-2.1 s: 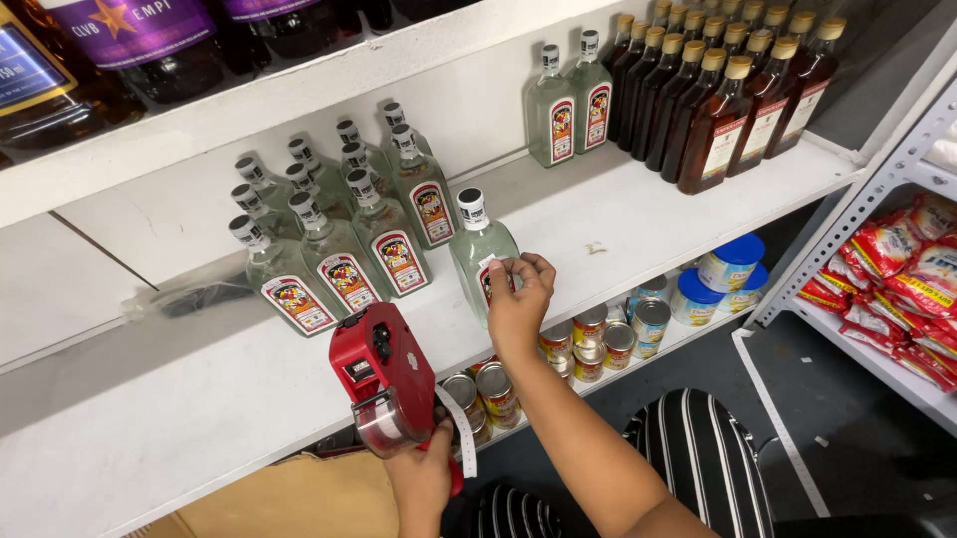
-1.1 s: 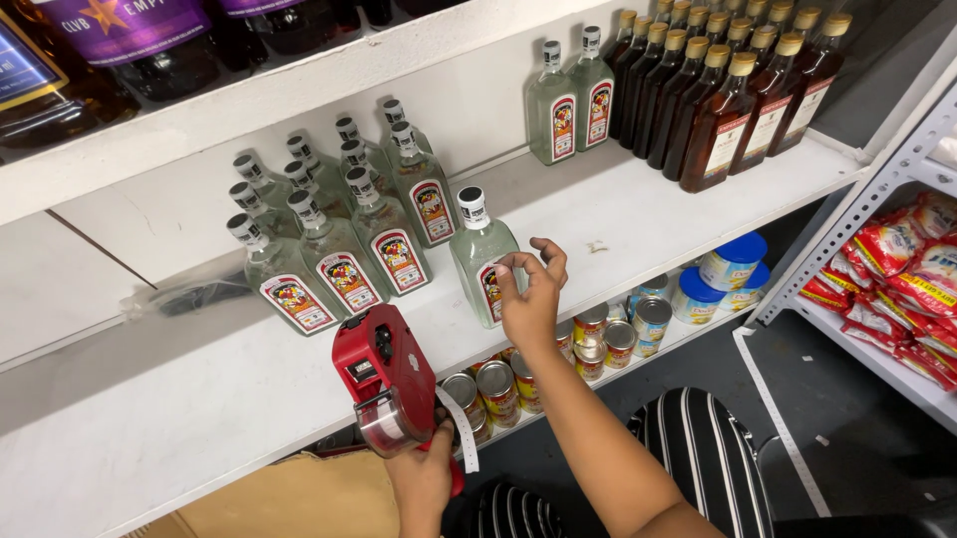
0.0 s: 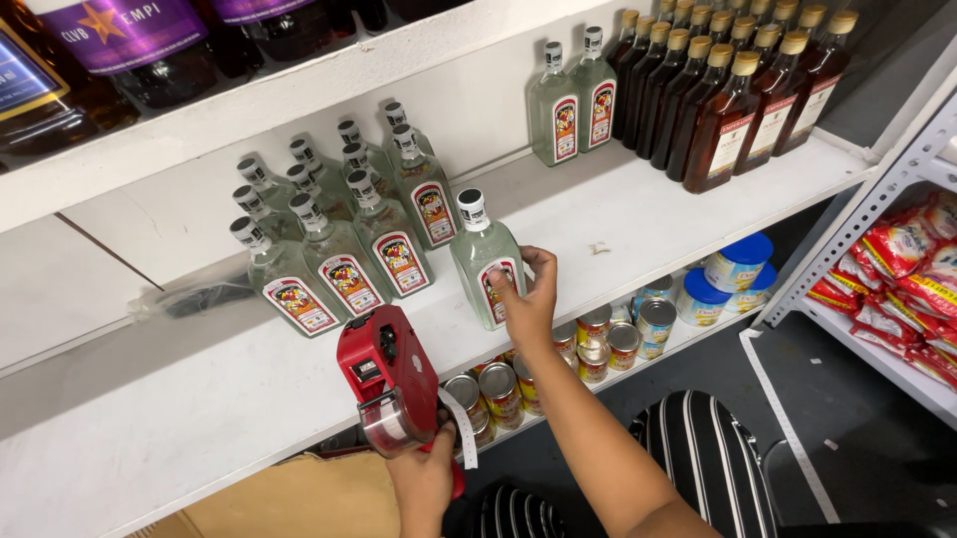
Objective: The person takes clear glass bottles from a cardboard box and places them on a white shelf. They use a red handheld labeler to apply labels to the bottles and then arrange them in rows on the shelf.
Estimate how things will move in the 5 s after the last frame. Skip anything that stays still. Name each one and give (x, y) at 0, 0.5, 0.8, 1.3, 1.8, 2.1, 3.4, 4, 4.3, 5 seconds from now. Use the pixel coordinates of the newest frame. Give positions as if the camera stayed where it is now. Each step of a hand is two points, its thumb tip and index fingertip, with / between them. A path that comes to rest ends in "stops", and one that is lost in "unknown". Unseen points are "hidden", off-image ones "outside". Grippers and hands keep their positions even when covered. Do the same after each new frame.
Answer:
red handheld labeler: (389, 383) (393, 382) (394, 381) (399, 384) (430, 357) (440, 345) hidden (412, 404) (437, 385) (490, 316)
clear glass bottle: (487, 265) (483, 265) (475, 259) (442, 221) (433, 222) stops
clear glass bottle: (555, 112) (555, 112) (555, 112) (555, 112) (555, 112) (555, 112) (516, 172) (492, 249) (493, 245) (497, 231)
left hand: (448, 425)/(436, 413) (449, 424)/(443, 412) (451, 426)/(441, 412) (456, 428)/(444, 414) (482, 403)/(468, 384) (495, 393)/(477, 363) unknown
right hand: (491, 270)/(521, 252) (503, 267)/(513, 251) (463, 297)/(501, 246) (439, 255)/(466, 215) (432, 257)/(455, 214) (478, 198)/(506, 172) (496, 188)/(538, 150) (505, 244)/(516, 202) (500, 242)/(515, 207) (529, 211)/(506, 209)

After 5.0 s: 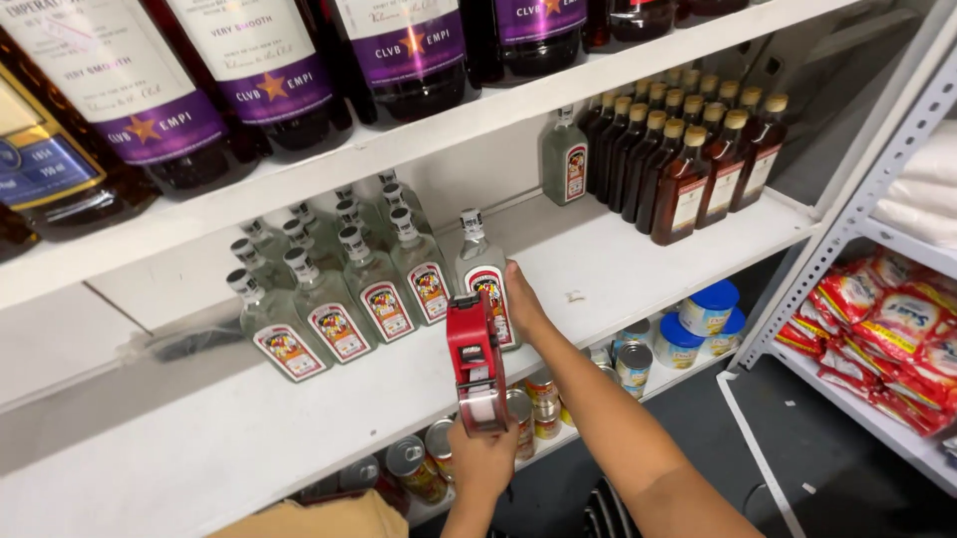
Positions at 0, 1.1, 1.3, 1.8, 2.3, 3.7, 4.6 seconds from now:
red handheld labeler: (477, 363) (501, 362) (503, 377) (447, 394) (452, 395) (428, 360) (453, 299)
left hand: (511, 414)/(501, 415) (542, 412)/(534, 407) (544, 432)/(534, 424) (502, 452)/(503, 414) (482, 475)/(514, 436) (463, 432)/(472, 402) (491, 356)/(488, 350)
right hand: (513, 260)/(492, 257) (505, 265)/(486, 269) (501, 268)/(486, 266) (495, 273)/(488, 265) stops

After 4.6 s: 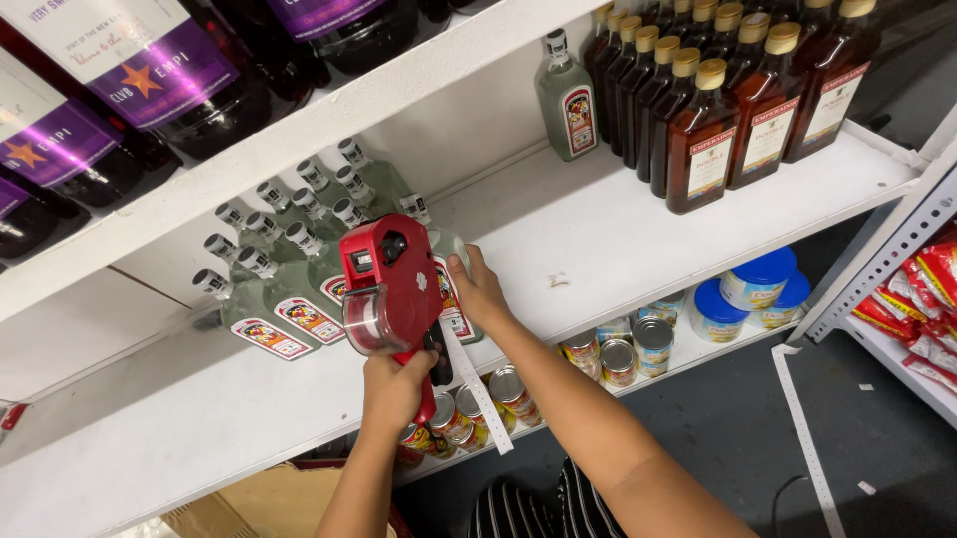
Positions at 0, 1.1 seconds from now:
red handheld labeler: (392, 291) (380, 383)
clear glass bottle: (446, 273) (441, 296)
left hand: (428, 355)/(431, 345) (410, 462)/(421, 445)
right hand: (451, 255)/(460, 244) (433, 281)/(455, 241)

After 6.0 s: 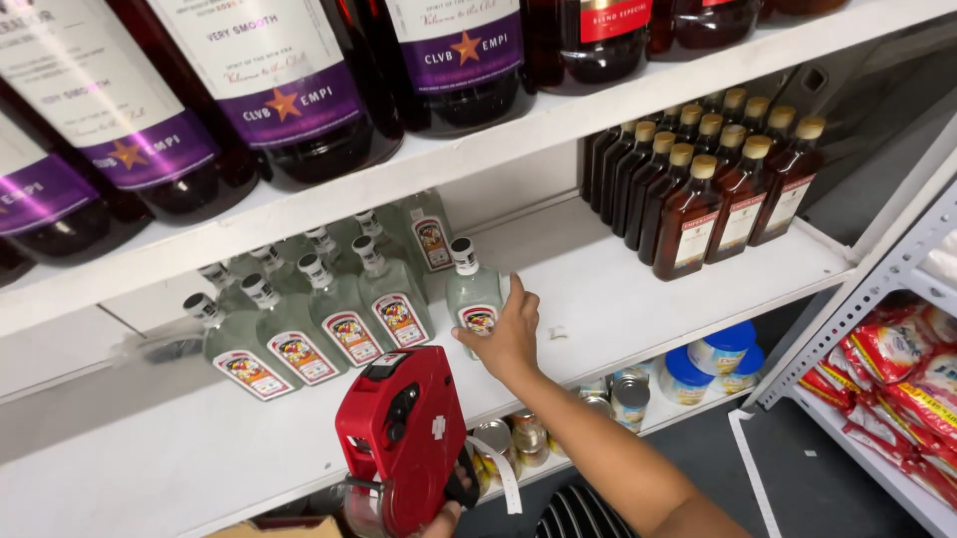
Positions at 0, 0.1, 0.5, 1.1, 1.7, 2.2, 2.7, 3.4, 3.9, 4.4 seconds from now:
red handheld labeler: hidden (396, 449) (395, 427) (439, 325) (441, 312) (422, 368) (394, 397) (382, 432) (374, 441) hidden
clear glass bottle: (476, 302) (470, 311) (473, 313) (485, 291) (485, 297) (481, 300) (478, 311) (476, 303) (441, 261) (437, 255)
right hand: (455, 336)/(520, 275) (453, 347)/(514, 287) (457, 354)/(507, 272) (471, 317)/(495, 256) (471, 323)/(496, 260) (465, 328)/(513, 256) (463, 337)/(452, 298) (471, 332)/(496, 257) (442, 288)/(454, 219) (439, 273)/(448, 208)

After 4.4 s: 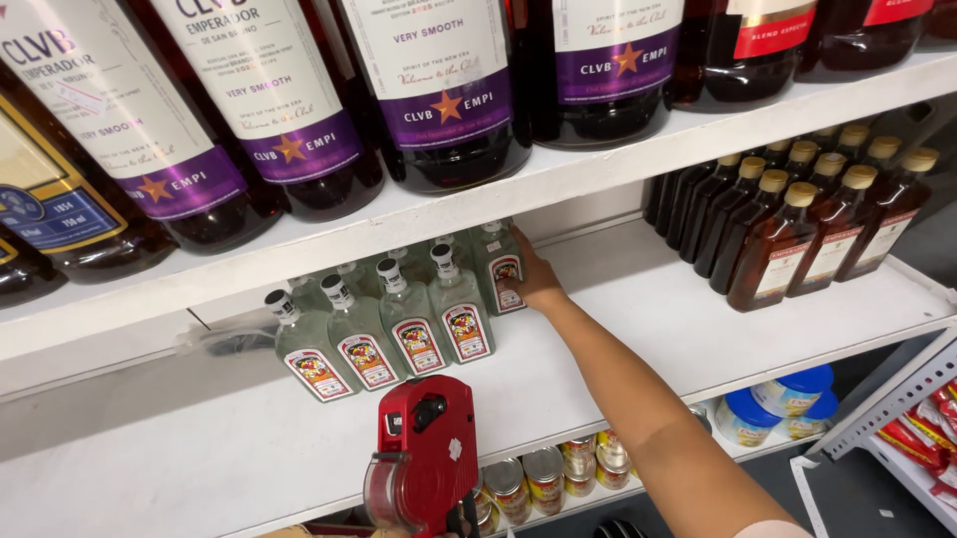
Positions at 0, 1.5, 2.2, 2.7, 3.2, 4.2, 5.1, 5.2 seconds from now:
clear glass bottle: (501, 269) (525, 259) stops
right hand: (498, 287)/(514, 222) (458, 433)/(482, 436) outside outside outside outside outside outside

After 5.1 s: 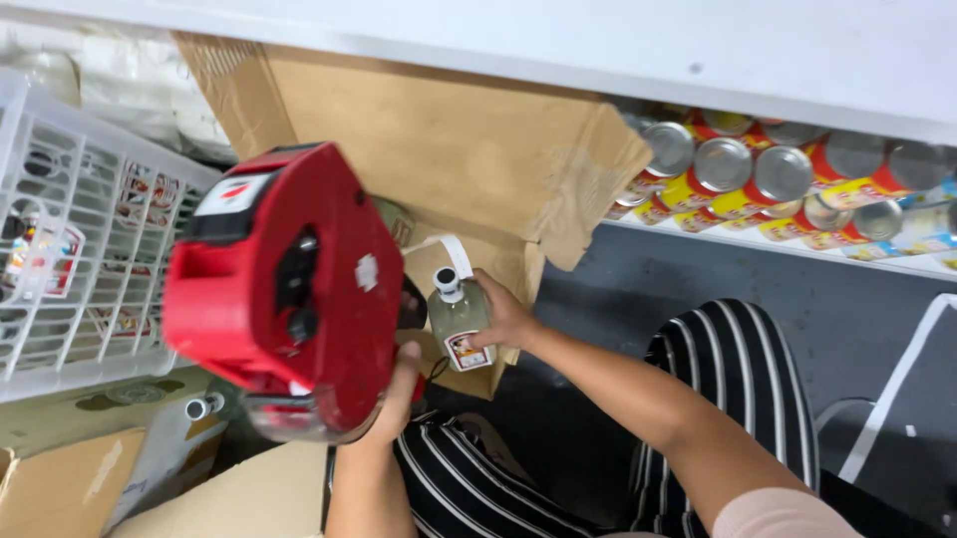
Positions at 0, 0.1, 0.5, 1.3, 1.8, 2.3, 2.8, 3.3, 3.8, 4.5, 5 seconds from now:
red handheld labeler: (292, 291) (279, 294) (498, 323) (905, 197) outside outside outside outside outside (920, 137) (926, 139)
clear glass bottle: (461, 323) (491, 319) (722, 268) outside outside outside outside outside outside outside outside
left hand: (413, 352)/(392, 312) (420, 354)/(382, 298) (618, 420)/(605, 347) (948, 350)/(946, 306) outside outside outside outside outside/(954, 303) (944, 327)/(897, 309) (948, 328)/(909, 300)
right hand: (464, 343)/(454, 278) (496, 344)/(482, 278) (776, 263)/(761, 188) outside outside outside outside outside outside outside outside

